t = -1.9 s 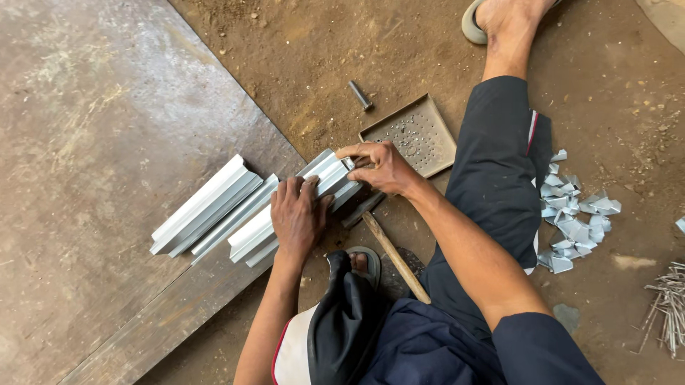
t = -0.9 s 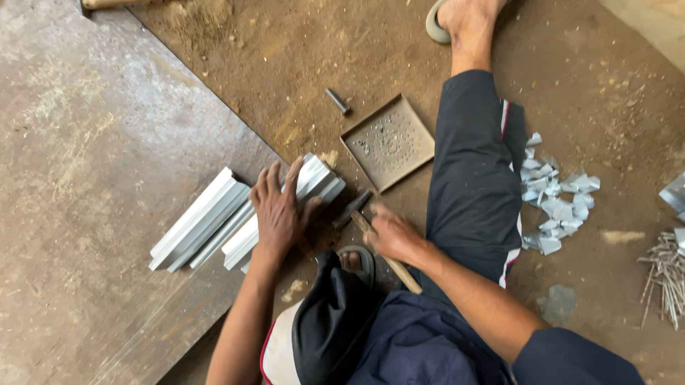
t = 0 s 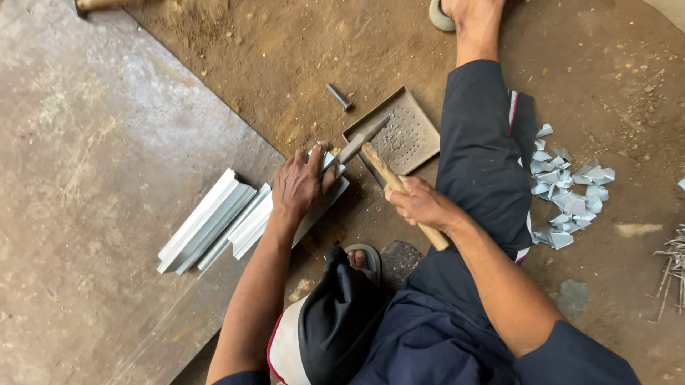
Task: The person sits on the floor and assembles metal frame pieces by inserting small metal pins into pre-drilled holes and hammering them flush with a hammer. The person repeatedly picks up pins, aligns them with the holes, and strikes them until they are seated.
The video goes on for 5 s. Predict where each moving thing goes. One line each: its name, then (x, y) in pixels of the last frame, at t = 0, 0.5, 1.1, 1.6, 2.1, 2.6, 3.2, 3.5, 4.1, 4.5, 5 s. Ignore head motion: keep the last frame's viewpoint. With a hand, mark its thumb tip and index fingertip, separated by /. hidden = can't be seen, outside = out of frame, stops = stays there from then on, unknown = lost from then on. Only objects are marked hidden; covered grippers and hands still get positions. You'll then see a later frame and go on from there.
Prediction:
wooden-handled hammer: (396, 185) (385, 249) (380, 251) stops
left hand: (331, 167)/(324, 145) (333, 174)/(335, 152) (333, 172)/(330, 155) (333, 171)/(332, 153) (336, 165)/(332, 154) (336, 166)/(332, 153) (336, 163)/(331, 152) (317, 146)/(325, 140) (302, 137)/(318, 146) (300, 135)/(318, 146) (309, 142)/(323, 146)
right hand: (387, 192)/(389, 196) (378, 258)/(385, 260) (364, 141)/(370, 148) (365, 140)/(364, 145) (380, 132)/(380, 141) (380, 142)/(379, 151) (376, 136)/(379, 151) (353, 177)/(351, 175) (327, 171)/(324, 168) (326, 165)/(329, 153) (351, 195)/(356, 186)

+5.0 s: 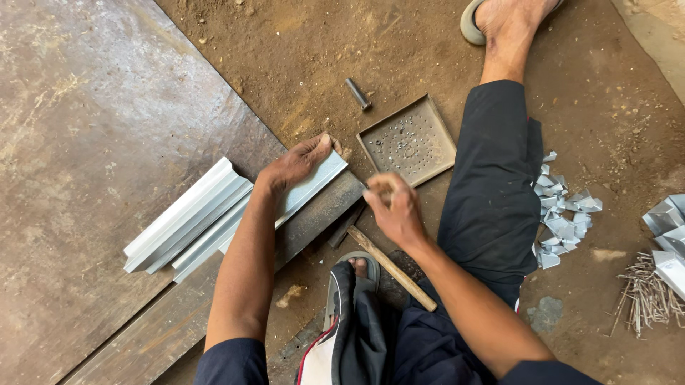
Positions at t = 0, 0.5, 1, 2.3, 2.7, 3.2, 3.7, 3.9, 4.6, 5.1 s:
wooden-handled hammer: (385, 262) (390, 233) (382, 212) (554, 261) (419, 191) (393, 252) (395, 260) stops
folded sheet-metal frame piece: (290, 199) (289, 199) (286, 201) (287, 199) (288, 196) (303, 245) (317, 236) (316, 232) (317, 232) (322, 238)
left hand: (327, 139)/(335, 145) (328, 137)/(336, 140) (330, 138)/(340, 139) (328, 136)/(342, 147) (329, 144)/(330, 135) (350, 220)/(359, 189) (344, 221)/(361, 196) (343, 214)/(364, 190) (344, 215)/(364, 191) (353, 225)/(375, 201)
right hand: (365, 201)/(371, 192) (396, 251)/(401, 264) (385, 218)/(383, 214) (454, 254)/(441, 247) (412, 209)/(410, 233) (384, 246)/(397, 254) (381, 206)/(370, 185) (381, 205)/(370, 181) (415, 167)/(414, 170) (382, 184)/(379, 179)

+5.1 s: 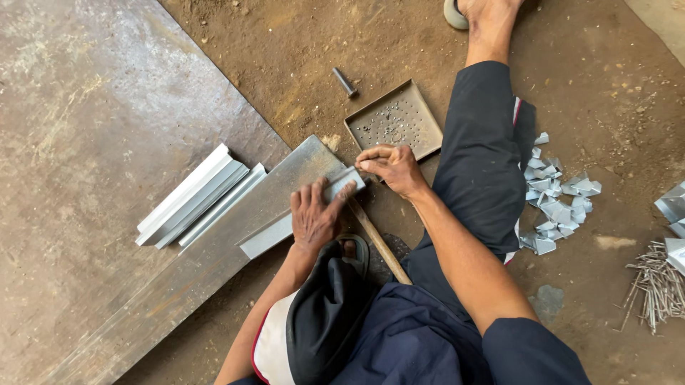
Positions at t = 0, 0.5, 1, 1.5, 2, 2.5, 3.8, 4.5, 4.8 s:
wooden-handled hammer: (376, 237) (376, 237) (376, 237) (376, 237) (381, 232) (380, 214) (375, 202) (385, 222) (422, 237)
folded sheet-metal frame piece: (302, 214) (301, 218) (294, 210) (295, 203) (293, 209) stops
small metal pin: (356, 167) (341, 170) (344, 169) hidden hidden hidden hidden hidden hidden
left hand: (333, 204)/(351, 180) (336, 209)/(355, 187) (325, 195)/(337, 172) (345, 192)/(339, 147) (343, 189)/(339, 152) (343, 190)/(341, 151) (342, 189)/(339, 146) (343, 188)/(340, 148) (342, 186)/(333, 143)
right hand: (362, 165)/(359, 160) (346, 171)/(340, 165) (344, 169)/(344, 156) (341, 166)/(343, 148) (376, 245)/(392, 239) (393, 222)/(399, 233) (390, 220)/(394, 236) (392, 240)/(396, 248) (420, 242)/(434, 265)

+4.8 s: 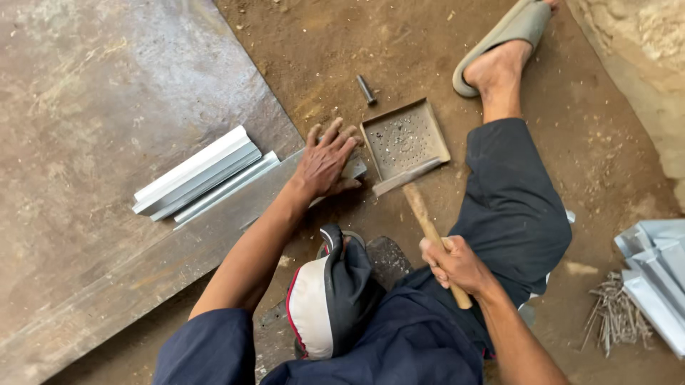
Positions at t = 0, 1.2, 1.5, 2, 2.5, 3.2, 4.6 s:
wooden-handled hammer: (431, 235) (394, 241) stops
folded sheet-metal frame piece: (305, 195) (269, 199) (269, 199) (267, 199) (275, 198) stops
small metal corner bracket: hidden hidden hidden hidden (439, 198) (364, 199) (367, 160)
left hand: (355, 183)/(355, 141) (282, 232)/(273, 222) (302, 192)/(291, 176) (297, 192)/(283, 179) (353, 191)/(356, 186) (360, 190)/(353, 170) (322, 183)/(307, 162)
right hand: (424, 243)/(433, 267) (315, 191)/(308, 174) (488, 186)/(488, 180) (542, 159)/(545, 162) (463, 198)/(462, 197) (360, 206)/(359, 189) (364, 172)/(362, 153)

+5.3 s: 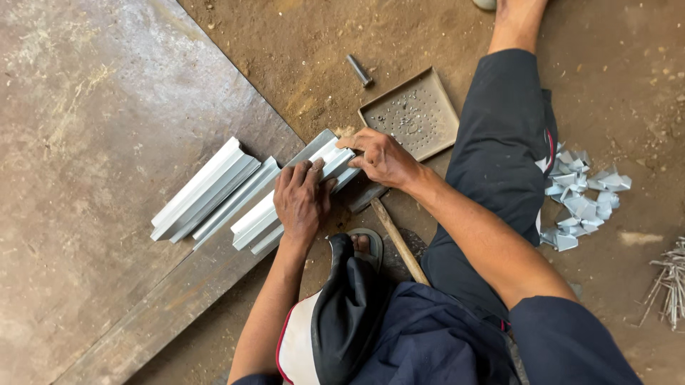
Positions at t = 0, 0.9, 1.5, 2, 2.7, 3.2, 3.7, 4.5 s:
wooden-handled hammer: (396, 238) (416, 231) (405, 174) (416, 224) (393, 232) stops
folded sheet-metal frame piece: (293, 198) (293, 191) (291, 192) (285, 190) (285, 190) (280, 173) (282, 166) (286, 172)
small metal pin: hidden hidden hidden hidden hidden (366, 165) (339, 140) (347, 142)
left hand: (333, 179)/(320, 158) (348, 150)/(337, 124) (340, 148)/(330, 127) (340, 157)/(339, 133) (346, 149)/(340, 137) (329, 116)/(334, 123) (322, 107)/(333, 120) (332, 115)/(342, 127)
right hand: (350, 163)/(337, 144) (396, 228)/(404, 232) (395, 164)/(407, 180) (396, 221)/(402, 228) (394, 140)/(386, 145) (373, 166)/(372, 160) (344, 145)/(342, 143) (352, 146)/(351, 142)

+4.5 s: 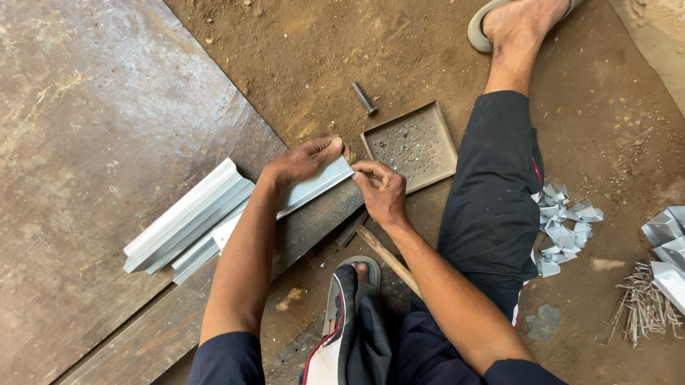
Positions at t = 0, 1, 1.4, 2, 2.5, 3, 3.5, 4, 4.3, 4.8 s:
wooden-handled hammer: (390, 259) (384, 208) (390, 197) (381, 199) (418, 222) (404, 214) (438, 250) (430, 215) (424, 207) (392, 255)
folded sheet-metal frame piece: (288, 199) (289, 200) (289, 199) (288, 198) (287, 199) (288, 197) (274, 201) (325, 244) stops
left hand: (341, 143)/(346, 154) (343, 144)/(349, 141) (343, 143)/(345, 138) (342, 142)/(349, 142) (335, 133)/(338, 139) (338, 135)/(342, 138) (334, 184)/(329, 149) (350, 216)/(363, 192) (351, 214)/(364, 190) (354, 218)/(362, 194)
right hand: (357, 175)/(356, 170) (393, 225)/(399, 241) (394, 216)/(398, 233) (388, 222)/(395, 239) (395, 235)/(395, 245) (393, 245)/(399, 247) (423, 254)/(436, 273) (425, 209)/(431, 233) (419, 202)/(425, 218) (385, 261)/(402, 267)

